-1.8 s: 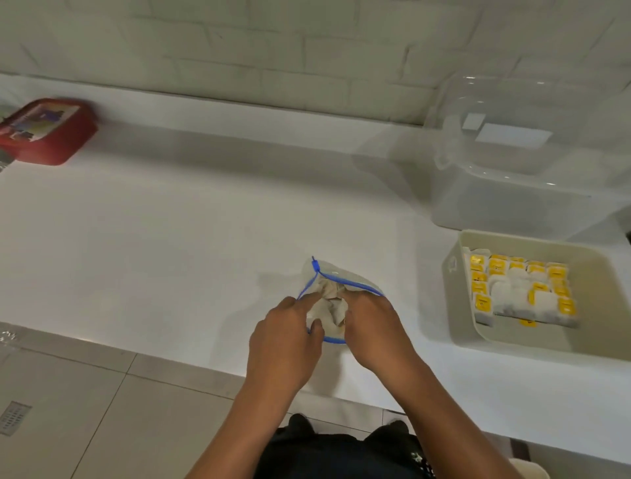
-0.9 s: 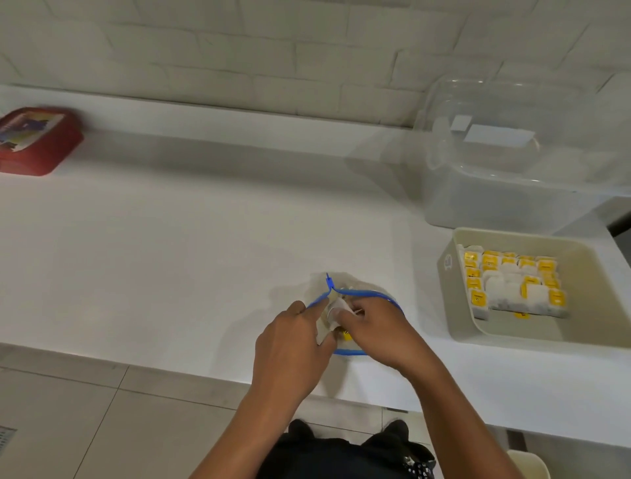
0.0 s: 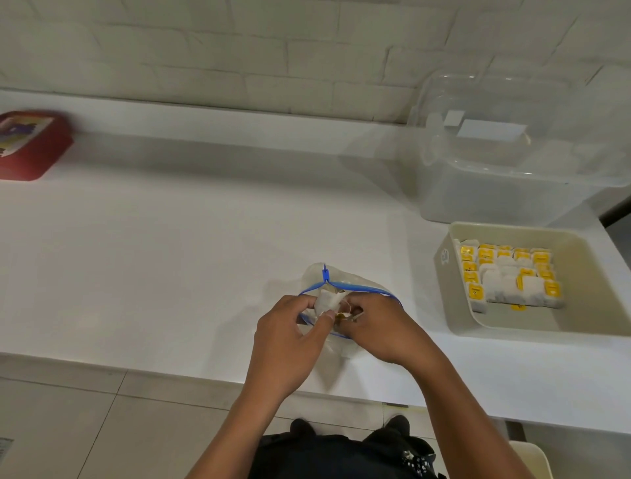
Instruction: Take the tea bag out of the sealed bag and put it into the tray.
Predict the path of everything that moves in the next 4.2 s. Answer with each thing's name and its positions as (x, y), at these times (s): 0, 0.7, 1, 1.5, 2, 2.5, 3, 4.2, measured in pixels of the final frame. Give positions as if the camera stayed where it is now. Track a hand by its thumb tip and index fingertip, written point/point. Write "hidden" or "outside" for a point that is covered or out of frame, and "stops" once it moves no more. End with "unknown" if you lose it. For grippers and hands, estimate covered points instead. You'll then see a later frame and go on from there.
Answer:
plain white tea bag: (328, 302) (315, 286) (321, 280) (348, 252) (376, 233) (475, 230) (561, 235) (517, 264)
tea bag with yellow tag: hidden (344, 300) (353, 291) (385, 279) (450, 278) (549, 255) outside (543, 271)
left hand: (332, 311)/(331, 307) (319, 292)/(321, 288) (326, 285)/(326, 281) (354, 264)/(357, 259) (374, 247)/(382, 249) (468, 244)/(477, 260) (561, 246)/(561, 257) (512, 267)/(515, 261)
right hand: (336, 319)/(338, 322) (352, 302)/(347, 281) (368, 286)/(366, 270) (392, 281)/(387, 264) (446, 277)/(449, 275) (549, 261)/(538, 251) (628, 255)/(626, 243) (545, 273)/(549, 276)

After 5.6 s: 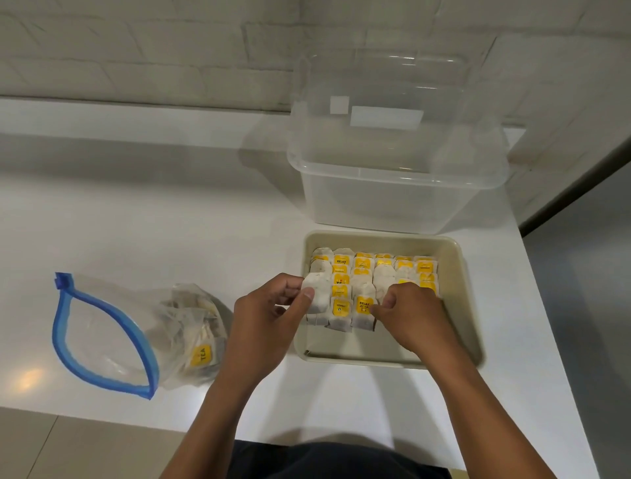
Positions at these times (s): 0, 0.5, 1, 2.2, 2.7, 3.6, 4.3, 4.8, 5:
plain white tea bag: (317, 292) (308, 288) (309, 287) (389, 322) (387, 316) stops
left hand: (307, 290)/(314, 291) (301, 285)/(306, 288) (300, 285)/(305, 287) (347, 294)/(354, 295) (350, 298)/(357, 298) (351, 300)/(357, 301) (360, 305)/(366, 302) (259, 302)/(268, 299) (181, 313)/(188, 308)
right hand: (373, 304)/(387, 318) (332, 317)/(351, 288) (337, 316)/(348, 283) (393, 308)/(392, 312) (388, 302)/(394, 305) (396, 313)/(401, 325) (401, 293)/(405, 310) (271, 301)/(268, 315) (189, 313)/(184, 326)

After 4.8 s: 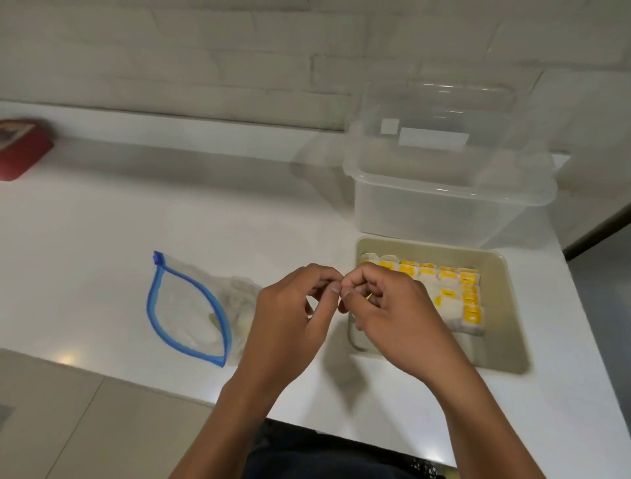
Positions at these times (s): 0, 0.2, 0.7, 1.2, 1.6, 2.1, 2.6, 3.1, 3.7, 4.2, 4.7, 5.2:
clear zip bag with blue seal: (205, 314) (205, 314) (239, 304) (243, 311) (246, 307) (233, 310) (238, 321) (243, 323) (228, 318) (217, 319) (236, 319) (229, 321)
left hand: (333, 286)/(342, 284) (268, 289)/(276, 284) (185, 318)/(191, 303) (182, 321)/(197, 302) (187, 321)/(201, 279) (181, 309)/(191, 270) (188, 318)/(203, 288) (186, 330)/(203, 291) (181, 320)/(200, 283) (190, 319)/(186, 311) (180, 313)/(182, 307) (178, 317)/(180, 309)
right hand: (344, 287)/(341, 297) (276, 289)/(273, 298) (217, 328)/(216, 295) (239, 318)/(237, 310) (229, 294)/(230, 300) (208, 304)/(206, 311) (221, 302)/(217, 311) (222, 319)/(227, 312) (185, 320)/(191, 319) (209, 310)/(194, 305) (222, 324)/(230, 316) (223, 318)/(222, 322)

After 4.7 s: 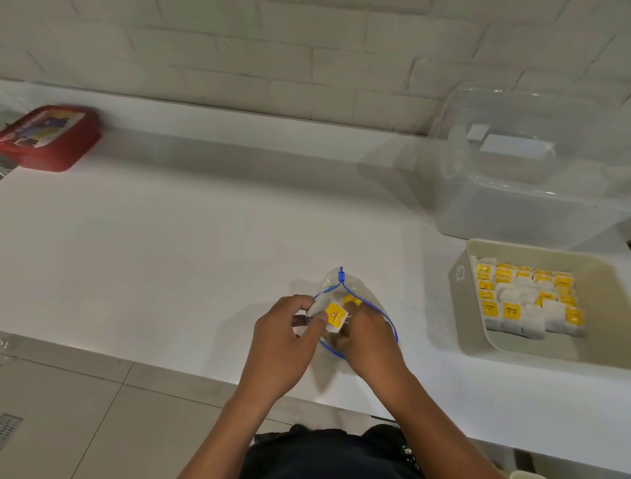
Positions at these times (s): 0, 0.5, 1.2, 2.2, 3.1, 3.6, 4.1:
tea bag with yellow tag: (330, 313) (328, 317) (315, 297) (504, 298) (565, 316) (574, 329) (556, 324)
tea bag with yellow tag: hidden hidden (366, 302) (537, 309) (624, 305) stops
left hand: (321, 313)/(325, 308) (318, 318)/(322, 309) (316, 299)/(318, 301) (499, 306)/(506, 271) (553, 315)/(574, 280) (570, 318)/(578, 321) (551, 305)/(552, 306)
right hand: (334, 326)/(338, 318) (338, 319)/(339, 323) (371, 310)/(369, 313) (531, 309)/(541, 316) (628, 308)/(627, 307) stops

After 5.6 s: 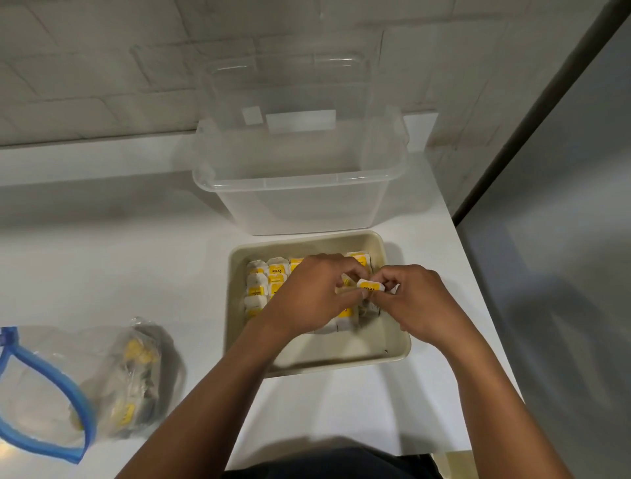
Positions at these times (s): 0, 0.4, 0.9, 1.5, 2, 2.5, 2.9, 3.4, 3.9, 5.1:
clear zip bag with blue seal: (79, 389) (79, 389) (79, 389) (79, 389) (79, 389) (79, 389) (79, 389) (79, 389) (79, 389) (51, 405)
tea bag with yellow tag: (369, 286) (374, 315) (371, 310) stops
left hand: (368, 292)/(367, 280) (365, 306)/(363, 307) (360, 296)/(366, 290) (368, 307)/(361, 280) (377, 315)/(355, 282) (374, 308)/(352, 278) (358, 285)/(341, 278) (223, 320)/(223, 319) outside (19, 402)/outside
right hand: (367, 291)/(365, 296) (386, 283)/(372, 277) (386, 282)/(371, 276) (386, 280)/(372, 276) (385, 279)/(372, 275) (384, 279)/(371, 276) (381, 283)/(369, 277) (239, 313)/(216, 321) outside (52, 399)/(54, 401)

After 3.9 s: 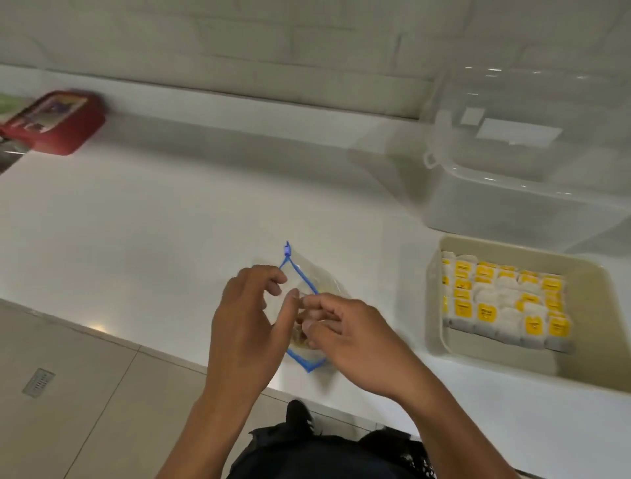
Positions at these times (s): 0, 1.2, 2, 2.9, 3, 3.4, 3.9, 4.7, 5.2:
clear zip bag with blue seal: (308, 308) (307, 317) (306, 321) (325, 320) (321, 320) (318, 306) (335, 324) stops
tea bag with yellow tag: hidden (295, 319) (291, 318) (284, 307) (278, 299) (287, 285) (319, 276) (455, 282) (448, 299)
plain white tea bag: hidden hidden hidden hidden hidden hidden (359, 282) (491, 274) (479, 337)
left hand: (295, 294)/(285, 281) (275, 305)/(262, 286) (291, 326)/(295, 306) (279, 304)/(282, 313) (276, 299)/(280, 310) (280, 290)/(286, 297) (318, 274)/(324, 274) (453, 274)/(475, 276) (453, 295)/(448, 311)
right hand: (304, 317)/(292, 297) (297, 312)/(295, 314) (303, 299)/(294, 288) (304, 314)/(303, 310) (308, 311)/(297, 307) (308, 342)/(292, 313) (378, 279)/(379, 268) (489, 292)/(497, 286) (476, 327)/(478, 329)

